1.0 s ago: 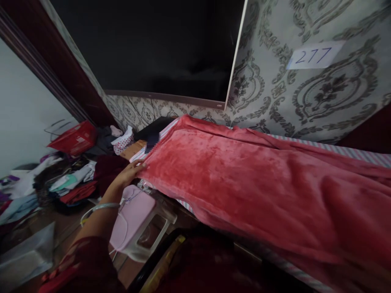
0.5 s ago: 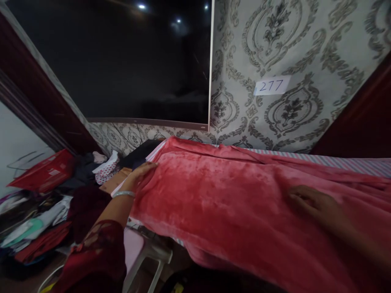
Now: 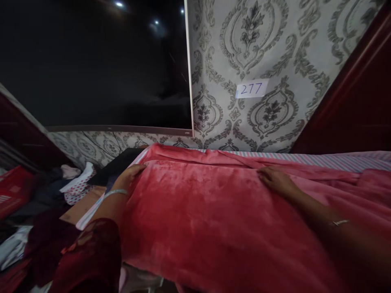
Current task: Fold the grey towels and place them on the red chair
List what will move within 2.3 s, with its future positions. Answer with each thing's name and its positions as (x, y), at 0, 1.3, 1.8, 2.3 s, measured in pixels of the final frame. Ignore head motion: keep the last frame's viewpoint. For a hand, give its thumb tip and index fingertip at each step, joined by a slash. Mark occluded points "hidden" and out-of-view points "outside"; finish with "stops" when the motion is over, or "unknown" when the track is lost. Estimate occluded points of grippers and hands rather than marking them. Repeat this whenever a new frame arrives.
pink fleece blanket: (244, 216) (244, 215) (242, 214) (251, 203)
left hand: (152, 164)/(149, 164) (148, 152)/(145, 154) (155, 161)/(150, 160) (151, 149)/(148, 146)
right hand: (260, 175)/(256, 174) (257, 174)/(254, 168) (256, 170)/(257, 171) (261, 148)/(263, 149)

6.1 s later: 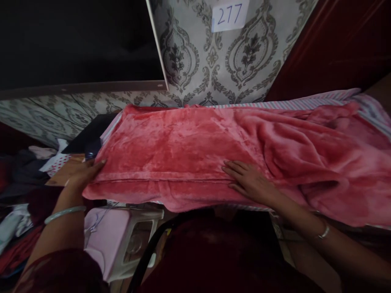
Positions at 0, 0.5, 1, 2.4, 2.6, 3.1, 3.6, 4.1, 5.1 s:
pink fleece blanket: (229, 151) (227, 150) (225, 157) (217, 158) (213, 159) (205, 159) (202, 147) (231, 144) (228, 144)
right hand: (229, 181)/(221, 169) (244, 171)/(226, 164) (232, 190)/(220, 181) (221, 126)/(219, 118) (221, 125)/(219, 118) (220, 148)/(218, 136) (221, 148)/(220, 134) (321, 147)/(306, 140) (387, 164)/(368, 169)

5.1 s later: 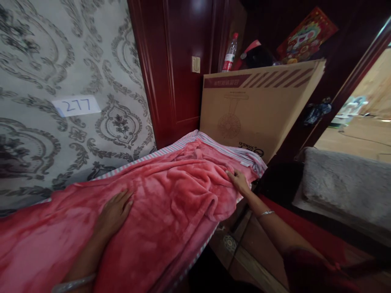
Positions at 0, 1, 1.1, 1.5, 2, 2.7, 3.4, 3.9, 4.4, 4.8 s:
pink fleece blanket: (141, 218) (135, 232) (134, 233) (131, 239) (114, 264) (122, 252) (125, 248) (125, 247) (125, 249) (124, 250)
left hand: (131, 202)/(133, 193) (130, 202)/(133, 194) (130, 202)/(133, 195) (129, 202)/(131, 197) (124, 202)/(133, 196) (137, 213)/(141, 194) (126, 200)/(127, 192) (127, 200)/(127, 192) (127, 204)/(126, 199) (119, 205)/(118, 201)
right hand: (226, 171)/(226, 176) (237, 77)/(233, 83) (231, 75)/(227, 82) (194, 88)/(197, 88) (124, 230)/(120, 224) (216, 190)/(205, 181) (232, 193)/(224, 188) (231, 208)/(223, 206) (228, 198)/(228, 194) (228, 209)/(224, 204)

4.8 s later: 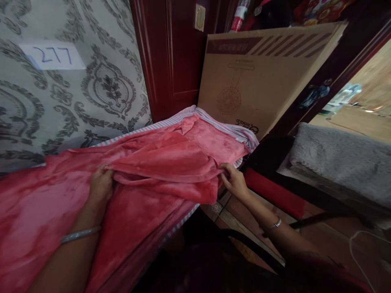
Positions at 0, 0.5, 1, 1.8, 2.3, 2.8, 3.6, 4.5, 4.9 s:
pink fleece blanket: (127, 203) (127, 204) (127, 203) (122, 202) (126, 186) (165, 157) (185, 160) (168, 165) (167, 164)
left hand: (118, 169)/(116, 166) (123, 171)/(126, 163) (115, 169)/(118, 165) (120, 168)/(118, 163) (100, 89)/(94, 80) (182, 52)/(178, 29) (196, 117)/(197, 108) (166, 129)/(166, 131) (155, 123)/(155, 125)
right hand: (221, 173)/(218, 169) (217, 174)/(212, 172) (211, 181)/(208, 172) (224, 133)/(221, 134) (249, 86)/(250, 87) (258, 81)/(258, 83) (240, 127)/(242, 129) (237, 131)/(239, 132) (238, 131)/(241, 131)

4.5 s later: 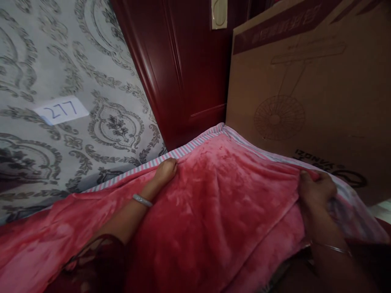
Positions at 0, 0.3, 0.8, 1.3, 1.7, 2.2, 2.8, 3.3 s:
pink fleece blanket: (168, 224) (165, 226) (160, 224) (156, 229) (161, 221) (168, 201) (196, 202) (204, 192)
left hand: (175, 165)/(177, 166) (164, 157)/(166, 156) (203, 204)/(199, 200) (220, 252)/(222, 253) (216, 271)/(227, 254) (216, 228)/(220, 231) (218, 137)/(211, 139) unknown
right hand: (300, 172)/(307, 174) (304, 174)/(313, 175) (309, 171)/(311, 172) (308, 170)/(309, 170) (308, 169)/(308, 166) (306, 172)/(301, 165) (305, 173)/(303, 165) (309, 171)/(306, 166)

